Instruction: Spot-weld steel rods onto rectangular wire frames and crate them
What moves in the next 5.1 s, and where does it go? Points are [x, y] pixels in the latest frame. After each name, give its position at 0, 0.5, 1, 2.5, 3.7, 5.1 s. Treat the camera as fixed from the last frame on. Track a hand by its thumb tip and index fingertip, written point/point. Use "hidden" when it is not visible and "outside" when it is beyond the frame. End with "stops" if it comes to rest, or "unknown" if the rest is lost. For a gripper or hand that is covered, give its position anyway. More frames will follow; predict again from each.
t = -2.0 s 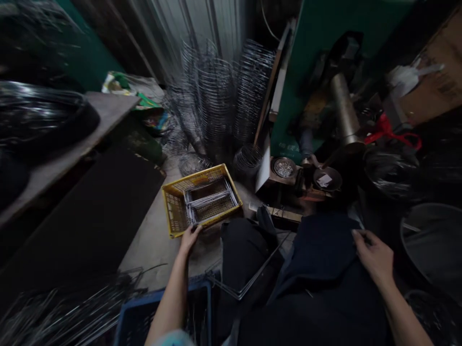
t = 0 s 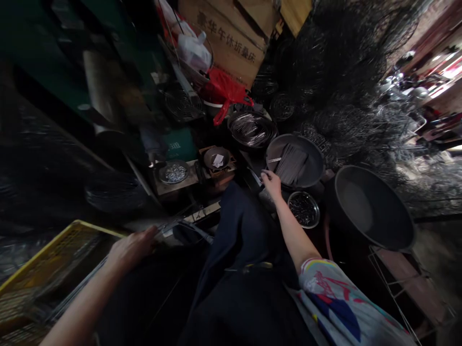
rectangular wire frame: [170, 229] [149, 218] [120, 176] [191, 247] [204, 219] [124, 147]
straight steel rod: hidden [266, 172] [257, 155] [203, 224] [175, 223] [107, 142]
left hand: [152, 243]/[156, 237] [109, 256]/[122, 246] outside outside/[115, 330] [129, 329]/[116, 303] [66, 195]/[52, 189]
right hand: [263, 174]/[263, 171] [251, 185]/[255, 173] [250, 187]/[257, 169] [227, 267]/[205, 252] [216, 277]/[188, 265] [157, 166]/[148, 151]

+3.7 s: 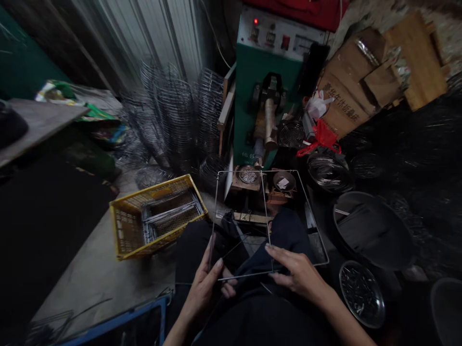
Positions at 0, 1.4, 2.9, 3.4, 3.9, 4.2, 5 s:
rectangular wire frame: [267, 223] [254, 148] [251, 207] [252, 200] [253, 194] [260, 185] [256, 184]
straight steel rod: [266, 211] [254, 144] hidden hidden hidden hidden hidden
small metal piece: hidden hidden hidden hidden hidden [303, 205] [263, 185]
left hand: [226, 259]/[213, 238] [232, 163]/[221, 156] unknown
right hand: [275, 276]/[264, 248] [267, 169]/[267, 157] [340, 241]/[332, 235] [348, 268]/[350, 272] [363, 264]/[359, 261] [307, 208]/[303, 206] [265, 182]/[265, 188]

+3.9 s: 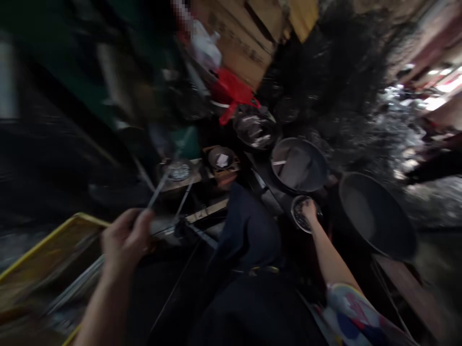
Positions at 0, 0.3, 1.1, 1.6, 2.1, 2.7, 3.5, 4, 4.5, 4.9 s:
rectangular wire frame: [159, 207] [166, 189] [158, 192] [150, 183] [149, 178] [149, 180] [160, 169] [159, 174] [155, 177] [18, 281]
small metal piece: hidden [237, 181] [177, 183] [158, 182] [155, 175] [154, 167] [162, 161] hidden hidden hidden
left hand: [153, 212]/[153, 218] [153, 210]/[157, 217] [142, 213]/[145, 224] [133, 218]/[140, 228] [132, 211]/[140, 222] [133, 202]/[140, 213] [138, 187]/[143, 199] [140, 187]/[141, 200] [138, 197]/[140, 204] [15, 318]/[18, 325]
right hand: [302, 199]/[299, 198] [241, 182]/[238, 181] [176, 180]/[184, 185] [157, 179]/[165, 184] [154, 173]/[164, 177] [153, 167]/[164, 173] [160, 157]/[172, 164] [188, 187]/[195, 188] [199, 248]/[197, 243] [201, 244]/[202, 244]

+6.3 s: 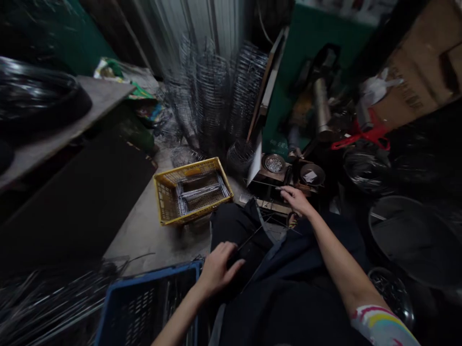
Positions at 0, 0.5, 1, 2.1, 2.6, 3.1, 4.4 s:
rectangular wire frame: [256, 229] [316, 193] [340, 213] [317, 236] hidden hidden [310, 218]
straight steel rod: hidden hidden hidden hidden hidden [409, 247] [316, 215]
left hand: [239, 259]/[236, 252] [259, 209]/[251, 193] [285, 237]/[282, 233] [307, 262]/[299, 260] unknown
right hand: [282, 193]/[276, 191] [421, 201]/[391, 188] outside/[447, 210] [368, 221]/[366, 221] [377, 233]/[379, 235] [402, 244]/[401, 240] [317, 273]/[311, 247]

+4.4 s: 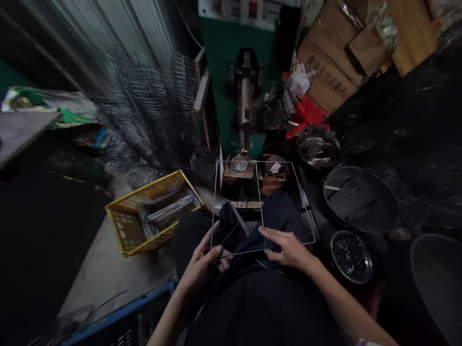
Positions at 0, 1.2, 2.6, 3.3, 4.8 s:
rectangular wire frame: [262, 205] [252, 198] [232, 130] [232, 133] hidden
straight steel rod: [260, 200] [252, 192] [232, 126] [232, 129] hidden
left hand: [224, 245]/[217, 225] [214, 240]/[209, 221] [211, 157]/[203, 146] [211, 156]/[203, 147] unknown
right hand: [267, 252]/[257, 230] [266, 241]/[252, 222] [250, 150]/[251, 146] [249, 150]/[251, 146] [331, 194]/[330, 188]

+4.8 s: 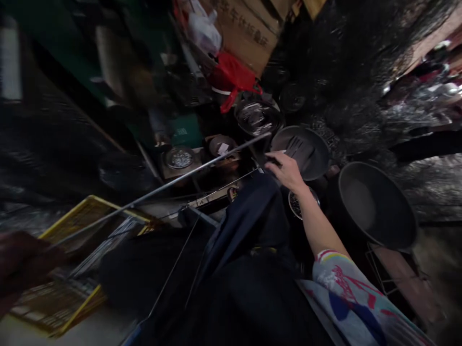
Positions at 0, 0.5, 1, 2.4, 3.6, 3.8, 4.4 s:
rectangular wire frame: hidden [178, 199] [157, 217] [153, 176] [143, 165] stops
small metal piece: hidden hidden hidden [167, 168] [151, 158] [150, 155] [151, 150]
right hand: [269, 164]/[268, 158] [293, 196]/[292, 194] [299, 200]/[299, 200] [161, 166]/[172, 171] [149, 154]/[161, 159] [149, 152]/[160, 157] [146, 150]/[155, 156]

